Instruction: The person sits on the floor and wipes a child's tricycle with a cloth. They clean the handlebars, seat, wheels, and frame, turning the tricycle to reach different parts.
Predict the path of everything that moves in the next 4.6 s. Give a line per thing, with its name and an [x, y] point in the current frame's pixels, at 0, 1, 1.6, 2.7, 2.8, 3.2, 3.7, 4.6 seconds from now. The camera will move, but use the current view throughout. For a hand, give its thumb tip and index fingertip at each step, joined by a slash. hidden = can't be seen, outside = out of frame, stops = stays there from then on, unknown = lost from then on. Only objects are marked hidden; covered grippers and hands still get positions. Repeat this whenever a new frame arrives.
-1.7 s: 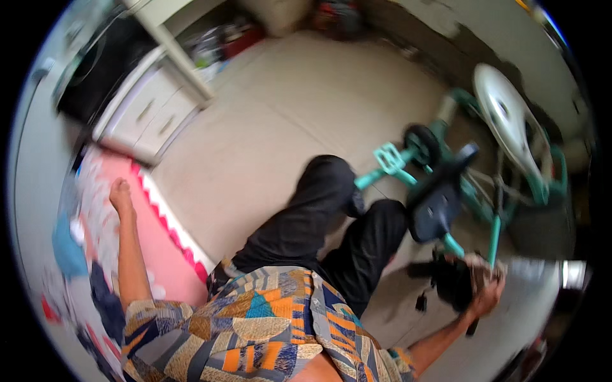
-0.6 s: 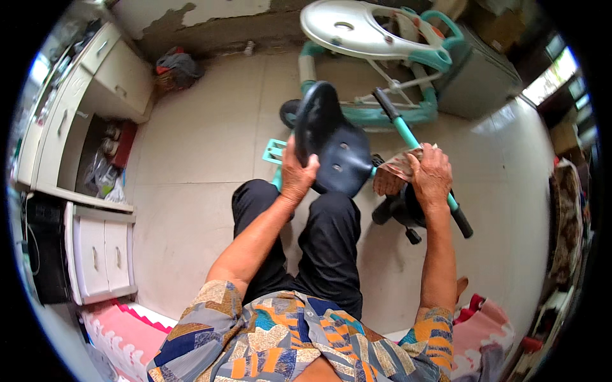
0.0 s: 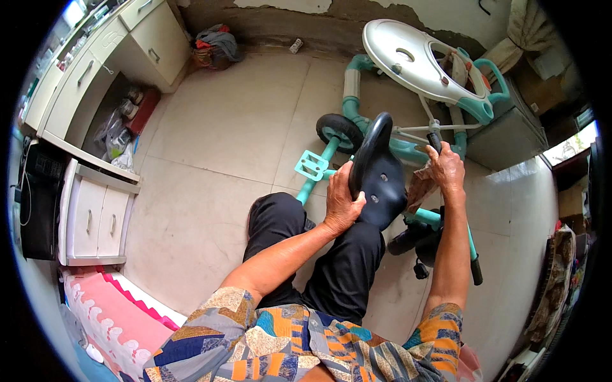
teal and black tricycle: [392, 202] [395, 209] [395, 207] [393, 200] [393, 199] [389, 199] [383, 196] [358, 168]
patterned pinkish cloth: [423, 184] [455, 227] [462, 232] [448, 253] [432, 259] [409, 251] [399, 248] [406, 277]
left hand: [360, 194]/[350, 161] [359, 192]/[349, 159] [360, 193]/[351, 160] [345, 192]/[336, 165] [344, 190]/[337, 165] [341, 188]/[335, 167] [329, 182]/[324, 160] [346, 178]/[353, 158]
right hand: [427, 147]/[441, 146] [467, 253]/[475, 240] [485, 249]/[485, 244] [455, 279]/[451, 272] [449, 275]/[443, 269] [423, 261]/[427, 251] [412, 261]/[412, 252] [425, 288]/[426, 282]

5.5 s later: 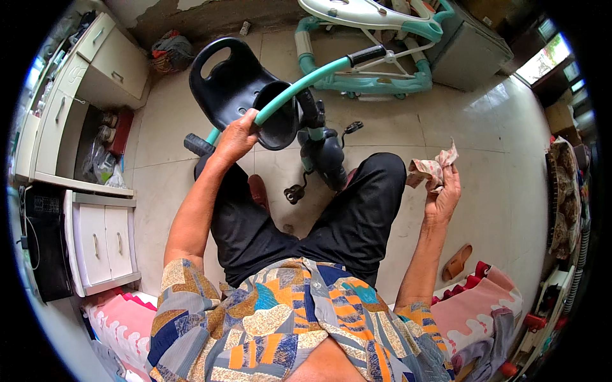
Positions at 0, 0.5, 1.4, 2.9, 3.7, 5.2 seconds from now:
patterned pinkish cloth: [430, 169] [277, 51] [325, 57] [325, 94] [328, 89] [374, 79]
left hand: [258, 131]/[257, 119] [254, 138]/[250, 116] [252, 141]/[248, 119] [235, 126]/[246, 138] [233, 129]/[242, 140] [238, 131]/[248, 141]
right hand: [447, 164]/[447, 157] [299, 99]/[290, 81] [341, 48]/[349, 48] [323, 85]/[310, 69] [341, 71]/[324, 62] [395, 62]/[383, 56]

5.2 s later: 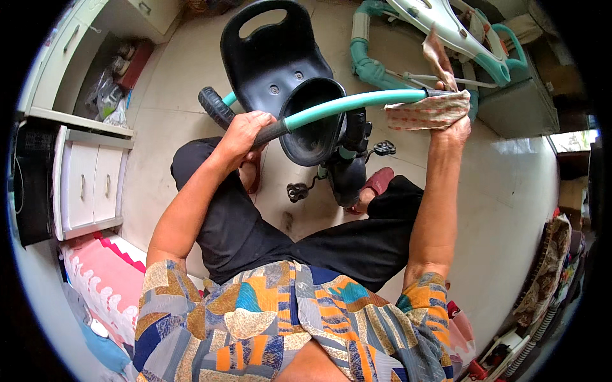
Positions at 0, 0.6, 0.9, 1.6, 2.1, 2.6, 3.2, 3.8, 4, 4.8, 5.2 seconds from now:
teal and black tricycle: [308, 113] [309, 112] [308, 112] [301, 96] [310, 106] [306, 97] [308, 113] [320, 116] [315, 118] [323, 122] [321, 124]
patterned pinkish cloth: [433, 103] [420, 100] [388, 105] [278, 114] [279, 139] [280, 141] [261, 133] [291, 93] [263, 163] [307, 109] [314, 102]
left hand: [268, 114]/[276, 128] [270, 114]/[280, 122] [260, 101]/[273, 106] [233, 90]/[268, 96] [277, 134]/[286, 113] [291, 155]/[278, 117] [260, 126]/[262, 112] [295, 98]/[294, 88] [274, 127]/[277, 133] [300, 120]/[317, 96] [309, 113]/[327, 96]
right hand: [462, 97]/[451, 84] [413, 88]/[418, 82] [383, 98]/[375, 103] [276, 146]/[265, 128] [268, 187]/[259, 175] [289, 133]/[287, 122] [352, 84]/[357, 82] [349, 78]/[355, 87] [347, 74]/[352, 84] [342, 72]/[340, 73] [338, 71]/[337, 76]

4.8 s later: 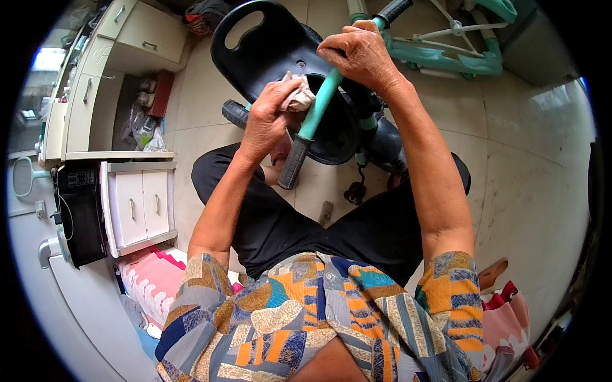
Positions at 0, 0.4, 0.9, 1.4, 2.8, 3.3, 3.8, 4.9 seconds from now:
teal and black tricycle: [320, 103] [320, 106] [316, 109] [316, 107] [313, 120] [309, 120] [311, 120] [315, 107]
patterned pinkish cloth: [297, 95] [308, 87] [325, 185] [376, 197] [358, 107] [356, 108] [353, 109] [380, 64]
left hand: [296, 107]/[302, 80] [308, 98]/[318, 77] [328, 182]/[327, 171] [355, 203]/[361, 190] unknown
right hand: [321, 49]/[322, 52] [318, 50]/[320, 55] [317, 47]/[319, 57] [318, 49]/[323, 58] [357, 95]/[350, 79] [356, 98]/[349, 83] [354, 100]/[349, 86] [396, 51]/[390, 42]

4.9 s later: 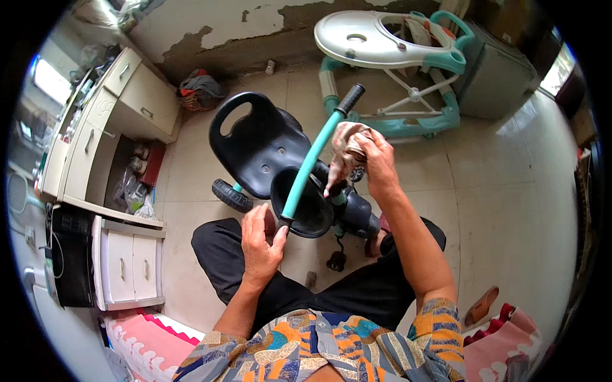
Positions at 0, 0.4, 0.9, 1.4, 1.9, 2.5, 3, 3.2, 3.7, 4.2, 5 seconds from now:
teal and black tricycle: [296, 189] [299, 189] [287, 187] [277, 176] stops
patterned pinkish cloth: [346, 148] [326, 144] [330, 125] [322, 145] [330, 193] [335, 187] [311, 218] [327, 217] [346, 209] [339, 194] [323, 239]
left hand: [283, 226]/[269, 203] [296, 238]/[285, 218] [275, 228]/[270, 207] [260, 201]/[253, 189] [269, 193]/[258, 186] [269, 192]/[255, 180] stops
right hand: [358, 135]/[353, 128] [320, 143]/[322, 134] [324, 126]/[324, 119] [320, 147]/[314, 140] [334, 208]/[329, 188] [335, 213]/[334, 196] [317, 225]/[312, 219] [345, 220]/[335, 215] [344, 224]/[344, 216] [353, 191]/[349, 183] [325, 257]/[326, 254]

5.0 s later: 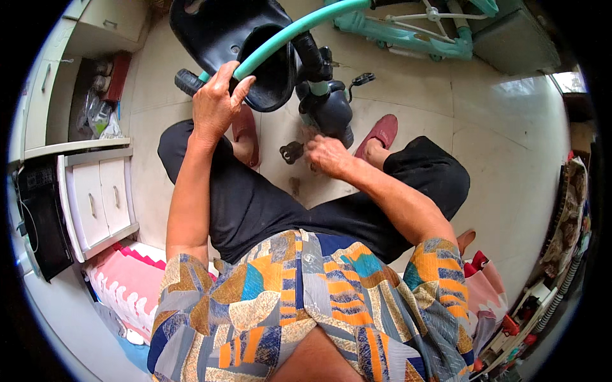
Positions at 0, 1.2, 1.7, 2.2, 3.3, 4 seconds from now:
teal and black tricycle: [268, 61] [283, 71] [300, 72] [303, 73] [278, 91] [266, 82]
patterned pinkish cloth: [312, 141] [315, 95] [324, 84] hidden [328, 122] [323, 100]
left hand: [253, 79]/[239, 65] [345, 35]/[324, 26] [336, 48]/[329, 43] [326, 77]/[316, 70] [273, 129]/[269, 80] [257, 69]/[241, 57]
right hand: [314, 163]/[315, 159] [315, 91]/[317, 88] [330, 101]/[332, 93] [310, 105]/[304, 94] [329, 113]/[329, 111] [331, 104]/[326, 89]

